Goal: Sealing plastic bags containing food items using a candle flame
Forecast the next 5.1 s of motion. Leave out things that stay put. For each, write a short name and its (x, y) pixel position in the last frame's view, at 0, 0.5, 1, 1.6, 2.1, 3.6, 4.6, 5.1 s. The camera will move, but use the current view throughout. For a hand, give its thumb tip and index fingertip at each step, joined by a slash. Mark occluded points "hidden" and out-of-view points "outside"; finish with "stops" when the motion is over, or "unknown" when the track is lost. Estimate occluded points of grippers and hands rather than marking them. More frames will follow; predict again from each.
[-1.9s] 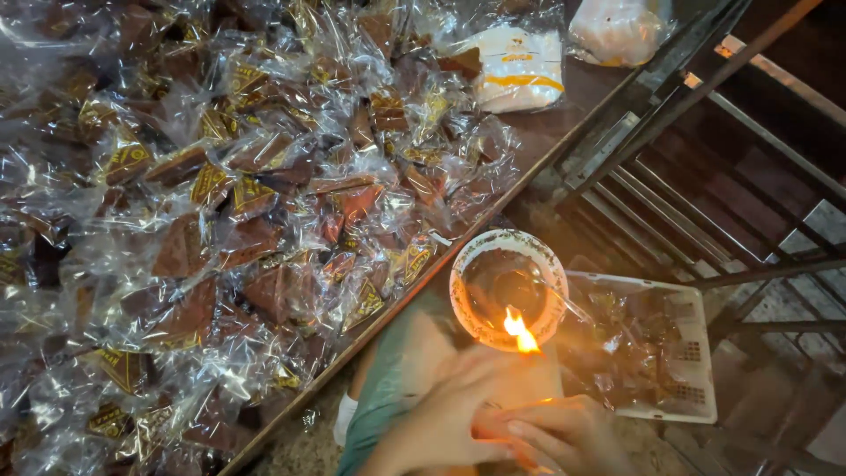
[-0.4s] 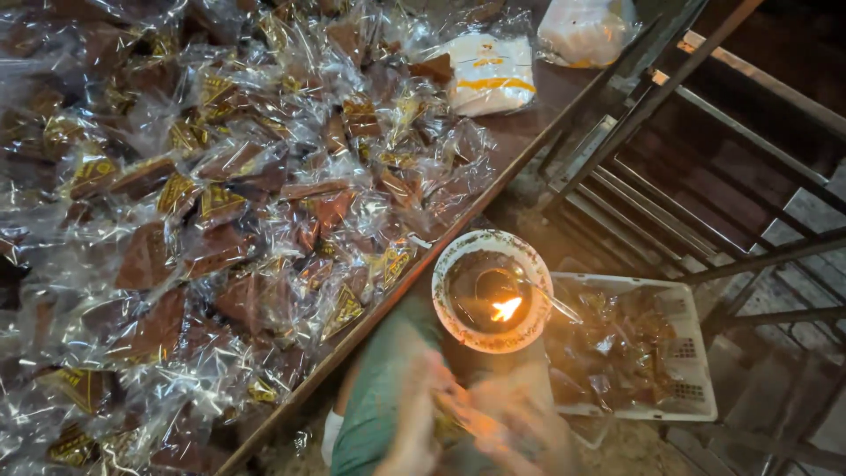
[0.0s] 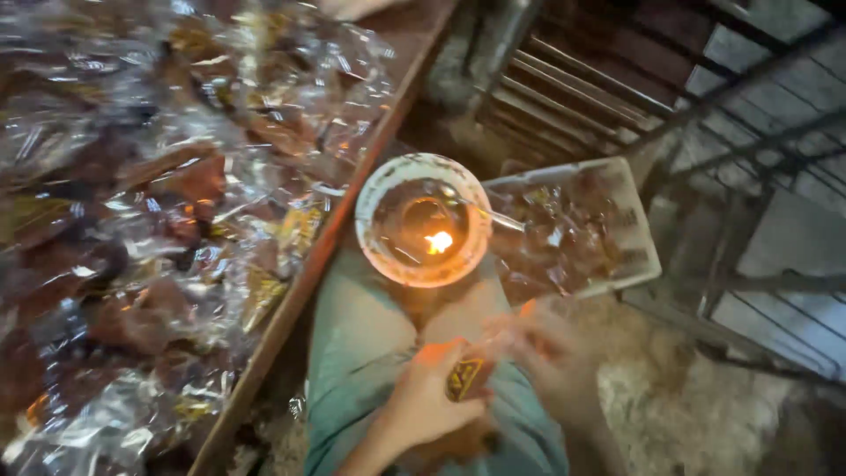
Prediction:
bagged brown triangular snack: (465, 377) (445, 314) (467, 351) hidden hidden hidden hidden hidden
bagged brown triangular snack: (198, 182) (198, 182) (198, 182) (212, 182) (427, 306) (404, 352) (450, 339) (488, 327)
left hand: (484, 399)/(483, 356) (467, 342)/(463, 323) (465, 332)/(476, 316) (246, 187)/(224, 167) (380, 277)/(388, 268) (365, 313)/(374, 331) (454, 358)/(461, 332) (454, 329)/(470, 295)
right hand: (511, 345)/(500, 338) (497, 329)/(488, 315) (479, 347)/(468, 344) (594, 329)/(646, 304) (442, 354)/(458, 276) (450, 362)/(444, 376) (452, 323)/(448, 307) (487, 339)/(499, 288)

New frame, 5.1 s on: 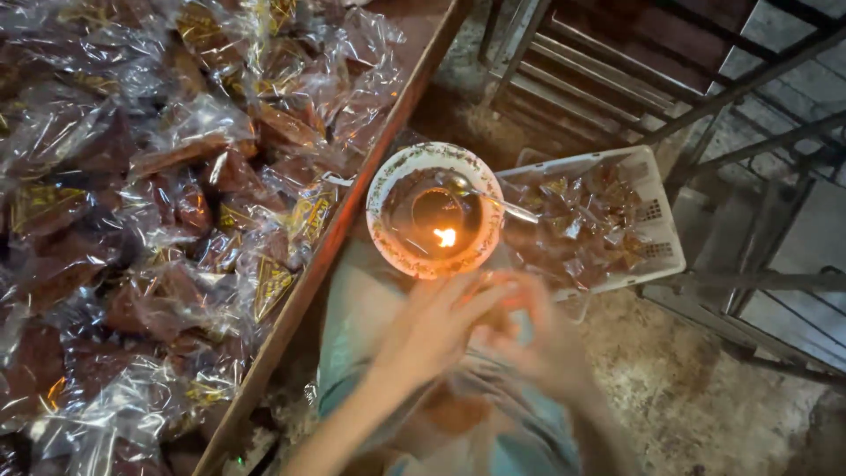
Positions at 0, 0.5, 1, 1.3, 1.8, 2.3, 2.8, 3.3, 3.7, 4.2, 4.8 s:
bagged brown triangular snack: (172, 152) (203, 151) (463, 325) (452, 335) (419, 324) (448, 301) (450, 336) (528, 289) hidden hidden hidden
bagged brown triangular snack: (149, 304) (149, 304) (149, 304) (149, 304) (149, 304) (149, 304) (149, 304) (149, 304) (176, 322) (437, 326) (403, 333)
left hand: (455, 326)/(471, 290) (184, 157)/(184, 163) (422, 328)/(433, 316) (402, 317)/(412, 318) (380, 313)/(363, 304) (453, 328)/(461, 322) (468, 362)/(455, 322) (397, 314)/(386, 277) (160, 326)/(164, 317) (432, 348)/(415, 293) (388, 321)/(394, 337)
right hand: (489, 336)/(502, 283) (576, 298)/(610, 265) (495, 320)/(479, 307) (508, 313)/(523, 274) (476, 355)/(474, 358) (541, 310)/(549, 299) (464, 332)/(461, 334) (523, 324)/(541, 288) (527, 314)/(543, 275) (472, 330)/(475, 296) (435, 352)/(434, 332)

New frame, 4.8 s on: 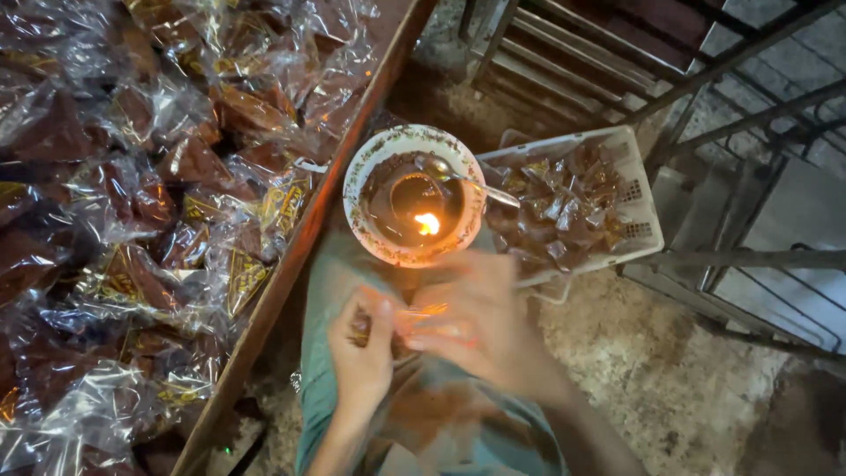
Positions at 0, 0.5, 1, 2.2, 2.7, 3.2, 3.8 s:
bagged brown triangular snack: (390, 324) (425, 354) (423, 279) hidden hidden hidden hidden
bagged brown triangular snack: (139, 278) (139, 278) (139, 278) (63, 295) (103, 300) (339, 357) (334, 351)
left hand: (376, 309)/(382, 325) (437, 348)/(415, 319) (437, 294)/(439, 302) (134, 297)/(95, 287) (184, 292)/(135, 285) (387, 350)/(377, 316) (365, 328)/(353, 320)
right hand: (423, 342)/(422, 321) (444, 339)/(451, 327) (496, 307)/(494, 297) (542, 285)/(588, 250) (442, 323)/(450, 282) (475, 284)/(474, 277) (422, 349)/(433, 304)

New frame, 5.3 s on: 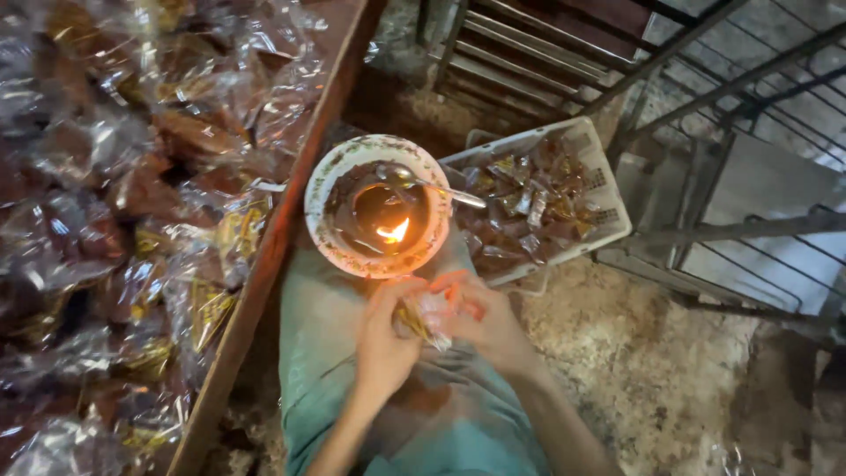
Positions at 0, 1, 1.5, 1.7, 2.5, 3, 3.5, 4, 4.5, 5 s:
bagged brown triangular snack: hidden hidden outside outside (336, 348) (303, 359) (327, 333) (347, 321) (500, 246) hidden
left hand: (419, 333)/(423, 287) (35, 323)/outside outside (9, 429)/outside (358, 371)/(360, 321) (318, 347)/(305, 324) (301, 307)/(306, 303) (343, 313)/(353, 300) (173, 271)/(142, 239) outside
right hand: (436, 325)/(447, 324) (469, 289)/(494, 249) (524, 278)/(544, 242) (497, 301)/(494, 262) (411, 296)/(420, 315) (418, 328)/(430, 259) (376, 346)/(371, 332) (388, 306)/(385, 315) (520, 243)/(485, 241) (436, 314)/(419, 300)

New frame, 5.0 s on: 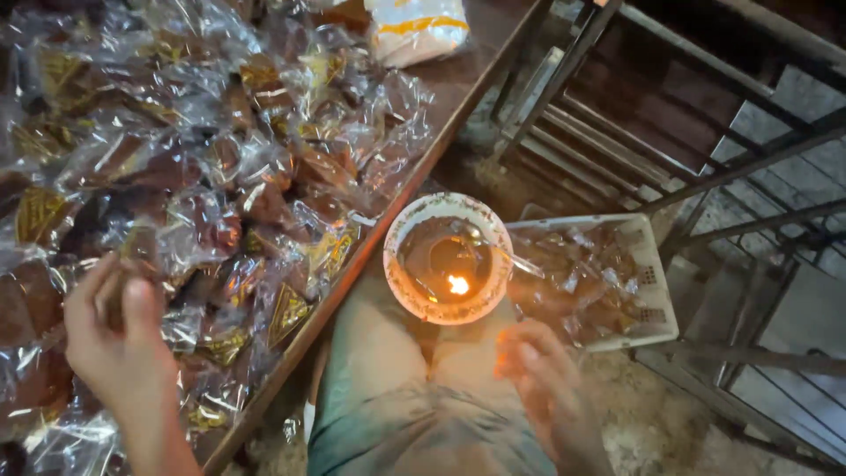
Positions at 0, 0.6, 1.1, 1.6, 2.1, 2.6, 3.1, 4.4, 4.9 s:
bagged brown triangular snack: (139, 258) (429, 373) (387, 365) (423, 362) (442, 347) (593, 298) hidden hidden hidden
bagged brown triangular snack: hidden hidden hidden hidden hidden hidden (194, 299) (449, 377) (455, 334)
left hand: (159, 287)/(127, 258) (415, 373)/(415, 348) (385, 360)/(376, 341) (392, 330)/(389, 324) (425, 338)/(430, 331) (376, 300)/(363, 288) (215, 302)/(174, 278) (444, 386)/(428, 346) (472, 344)/(466, 343)
right hand: (525, 354)/(508, 339) (486, 371)/(494, 364) (506, 365)/(520, 305) (457, 377)/(451, 361) (462, 336)/(461, 346) (617, 327)/(585, 319) (556, 345)/(543, 334) (475, 381)/(487, 373) (524, 344)/(526, 336)

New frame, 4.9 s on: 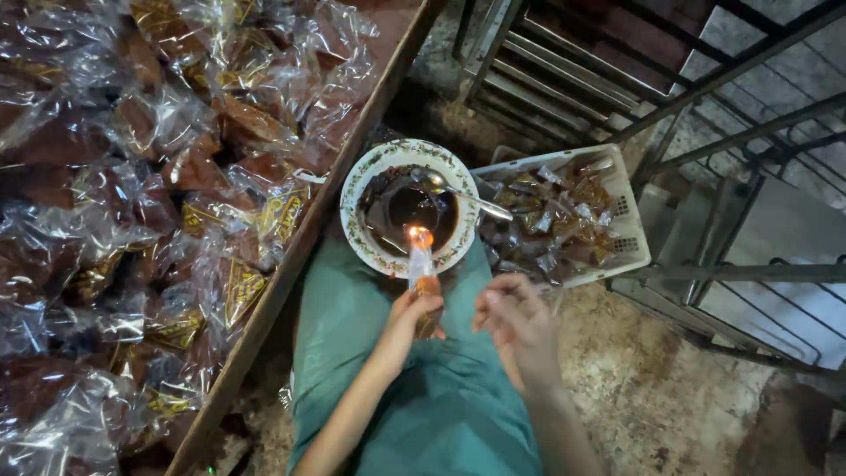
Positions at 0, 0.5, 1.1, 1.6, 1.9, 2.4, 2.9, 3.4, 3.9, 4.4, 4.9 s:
bagged brown triangular snack: (424, 294) (438, 317) hidden hidden hidden hidden hidden hidden hidden hidden hidden
bagged brown triangular snack: (242, 290) (242, 290) (238, 275) (404, 311) (409, 321) (381, 314) (420, 313) (419, 337) (382, 334) (424, 287) (436, 327)
left hand: (441, 302)/(437, 301) (435, 322)/(436, 284) (206, 265)/(203, 267) (369, 326)/(338, 285) (404, 329)/(389, 287) (368, 318)/(347, 290) (452, 362)/(438, 324) (402, 325)/(413, 313) (340, 298)/(340, 311) (444, 313)/(438, 298) (447, 344)/(446, 310)
right hand: (488, 296)/(490, 288) (447, 312)/(451, 320) (539, 279)/(575, 247) (404, 344)/(418, 281) (440, 326)/(441, 299) (444, 352)/(433, 311) (451, 322)/(431, 292) (458, 294)/(468, 298) (422, 327)/(424, 344) (493, 284)/(495, 268) (445, 309)/(441, 308)

